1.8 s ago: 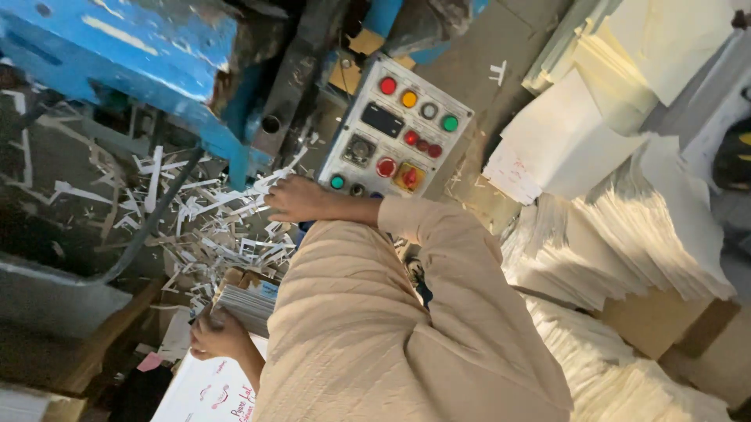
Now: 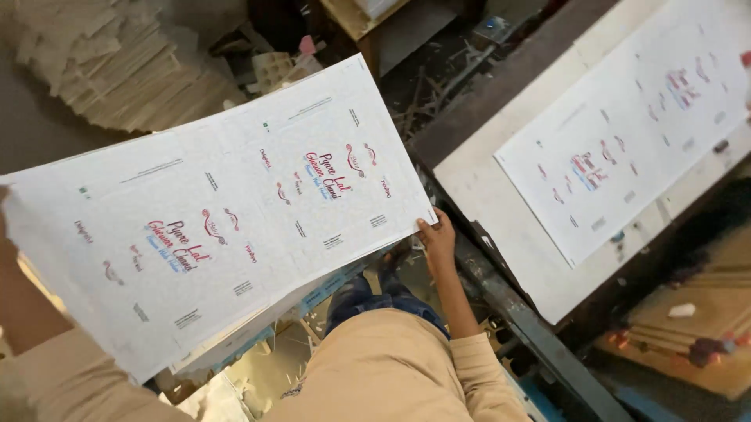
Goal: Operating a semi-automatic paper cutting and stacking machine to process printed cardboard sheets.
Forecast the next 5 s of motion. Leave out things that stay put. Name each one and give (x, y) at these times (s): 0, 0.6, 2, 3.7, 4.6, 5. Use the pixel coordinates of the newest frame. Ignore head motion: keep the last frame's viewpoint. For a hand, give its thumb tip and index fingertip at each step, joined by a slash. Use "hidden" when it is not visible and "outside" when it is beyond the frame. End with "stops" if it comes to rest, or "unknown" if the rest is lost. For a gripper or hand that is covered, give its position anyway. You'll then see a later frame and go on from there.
white printed cardboard sheet: (235, 217) (212, 211) (223, 196) hidden hidden hidden
white printed cardboard sheet: (634, 129) (634, 129) hidden (242, 215) (262, 214) (263, 211)
left hand: (37, 184)/(12, 162) (83, 225)/(65, 213) (389, 197)/(397, 184) (59, 211)/(53, 211) (133, 235)/(102, 244) (115, 237)/(87, 247)
right hand: (423, 219)/(426, 209) (388, 201)/(395, 190) (424, 278)/(430, 266) (420, 197)/(422, 192) (398, 198)/(403, 182) (396, 193)/(403, 181)

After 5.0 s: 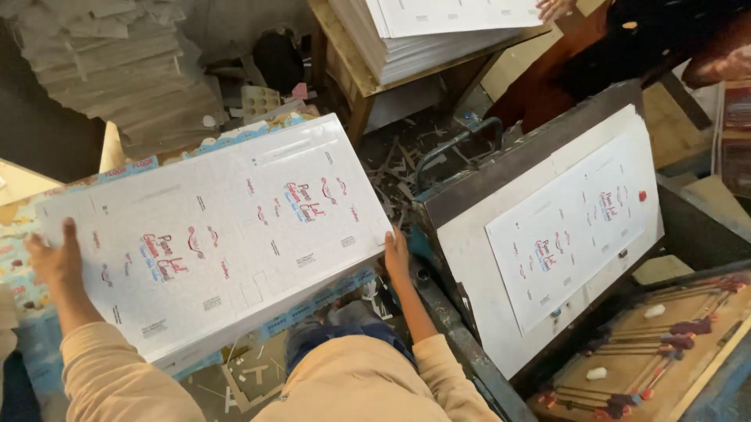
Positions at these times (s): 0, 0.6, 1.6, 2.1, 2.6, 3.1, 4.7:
white printed cardboard sheet: (571, 229) (571, 229) (571, 229) (581, 222) (283, 248) (251, 255) (239, 218)
left hand: (72, 228)/(26, 234) (314, 302)/(312, 293) (595, 338)/(590, 295) (522, 205)/(516, 198) (151, 234)/(131, 239) (54, 235)/(43, 242) (362, 294)/(357, 283)
right hand: (386, 237)/(391, 228) (398, 221)/(388, 220) (450, 330)/(451, 323) (519, 334)/(498, 328) (441, 263)/(437, 256) (422, 254)/(425, 244) (385, 255)/(392, 247)

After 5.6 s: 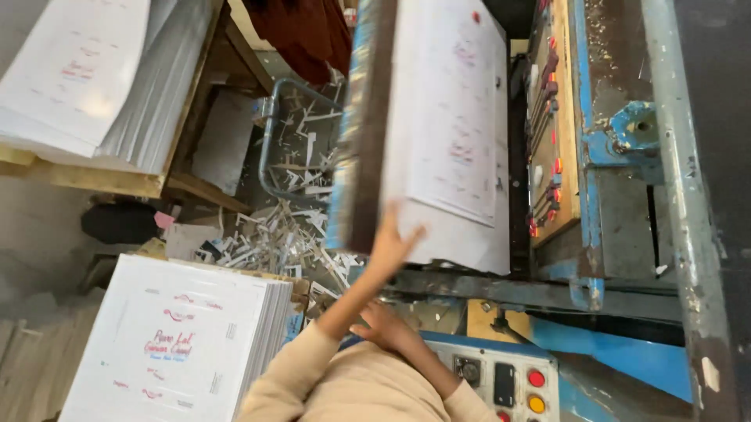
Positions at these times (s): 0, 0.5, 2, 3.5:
white printed cardboard sheet: (458, 111) (332, 153) outside outside
left hand: (422, 229)/(395, 200) (249, 225)/(246, 242) outside outside
right hand: (352, 328)/(351, 308) (410, 271)/(401, 272) (280, 285)/(272, 264) (286, 288)/(280, 275)

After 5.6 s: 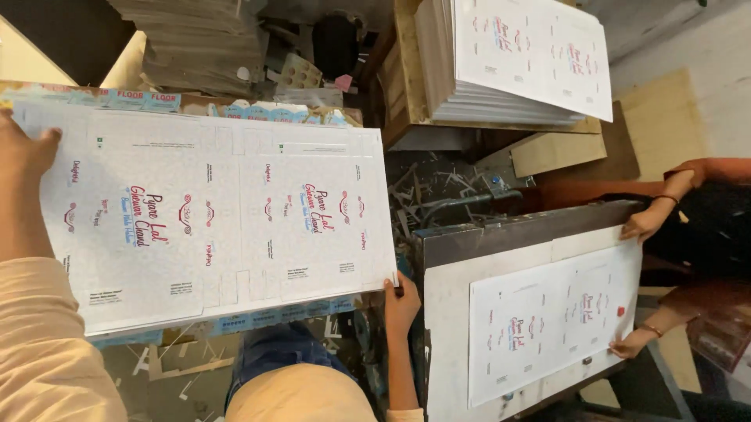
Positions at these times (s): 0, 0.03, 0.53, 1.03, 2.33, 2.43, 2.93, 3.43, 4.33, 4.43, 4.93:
white printed cardboard sheet: (217, 211) (217, 211) (212, 228) (230, 204) (230, 204) (230, 204) (230, 204) hidden hidden hidden hidden
white printed cardboard sheet: (554, 319) (554, 319) (554, 319) (554, 319) (554, 319) (554, 319) (584, 366) (239, 289) (187, 241) (193, 240) (196, 245)
left hand: (51, 129)/(7, 111) (56, 133)/(12, 114) (53, 173)/(35, 177) (141, 203)/(98, 185) outside (536, 407)/(534, 369) (431, 245)/(415, 246) outside (18, 169)/outside (19, 176)/(2, 179) outside
right hand: (388, 280)/(397, 272) (387, 279)/(397, 271) (382, 279)/(399, 269) (372, 288)/(397, 261) (414, 397)/(428, 393) (418, 398)/(427, 394) (453, 396)/(431, 379) (398, 292)/(401, 285) (374, 279)/(385, 268) (373, 278)/(386, 269) (385, 279)/(389, 268)

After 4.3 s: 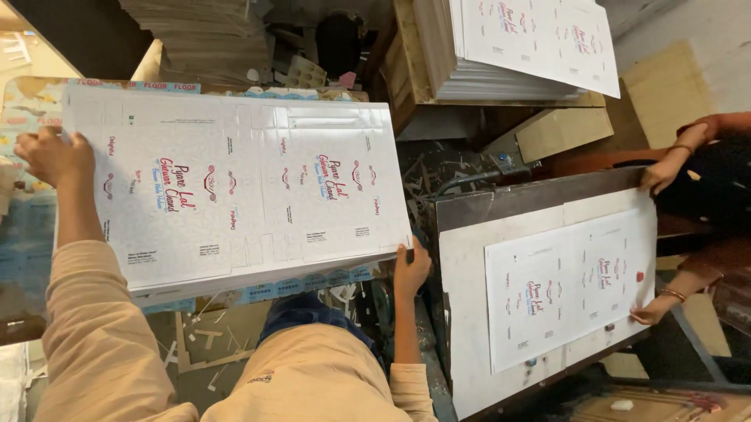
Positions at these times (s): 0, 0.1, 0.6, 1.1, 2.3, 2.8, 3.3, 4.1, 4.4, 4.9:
white printed cardboard sheet: (241, 188) (245, 189) (247, 195) (262, 180) (401, 267) (401, 267) hidden hidden hidden hidden
white printed cardboard sheet: (569, 287) (569, 287) (569, 287) hidden (624, 315) (509, 245) (272, 214) (260, 201) (270, 197) (275, 199)
left hand: (76, 135)/(58, 132) (76, 142)/(61, 145) (57, 145)/(56, 152) (40, 128)/(43, 139) (542, 294)/(536, 270) (497, 169)/(496, 164) (81, 132)/(80, 122) (95, 147)/(66, 127) (221, 245)/(201, 224) (232, 261)/(217, 244)
right hand: (403, 245)/(414, 235) (401, 245)/(413, 237) (413, 245)/(416, 237) (406, 252)/(413, 237) (448, 362)/(452, 350) (506, 317)/(479, 303) (429, 262)/(433, 260) (410, 256)/(424, 247) (415, 251)/(438, 244) (248, 288)/(251, 256)

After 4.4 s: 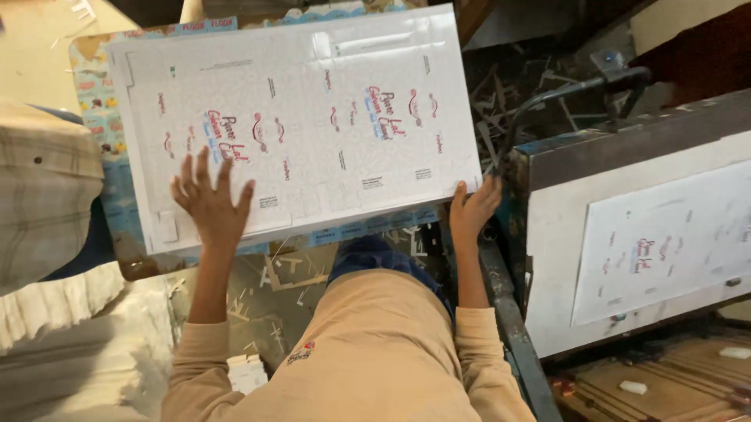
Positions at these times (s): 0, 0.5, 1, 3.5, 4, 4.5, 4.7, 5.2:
white printed cardboard sheet: (681, 240) hidden hidden (390, 112) (370, 120) (414, 142) stops
left hand: (250, 181)/(228, 160) (264, 198)/(248, 181) (298, 227)/(278, 199) unknown
right hand: (460, 183)/(488, 174) (284, 225)/(283, 193) (449, 186)/(454, 168) (490, 198)/(493, 192) (498, 184)/(503, 180) (470, 179)/(473, 174) (467, 167)/(479, 157) (472, 275)/(481, 264)

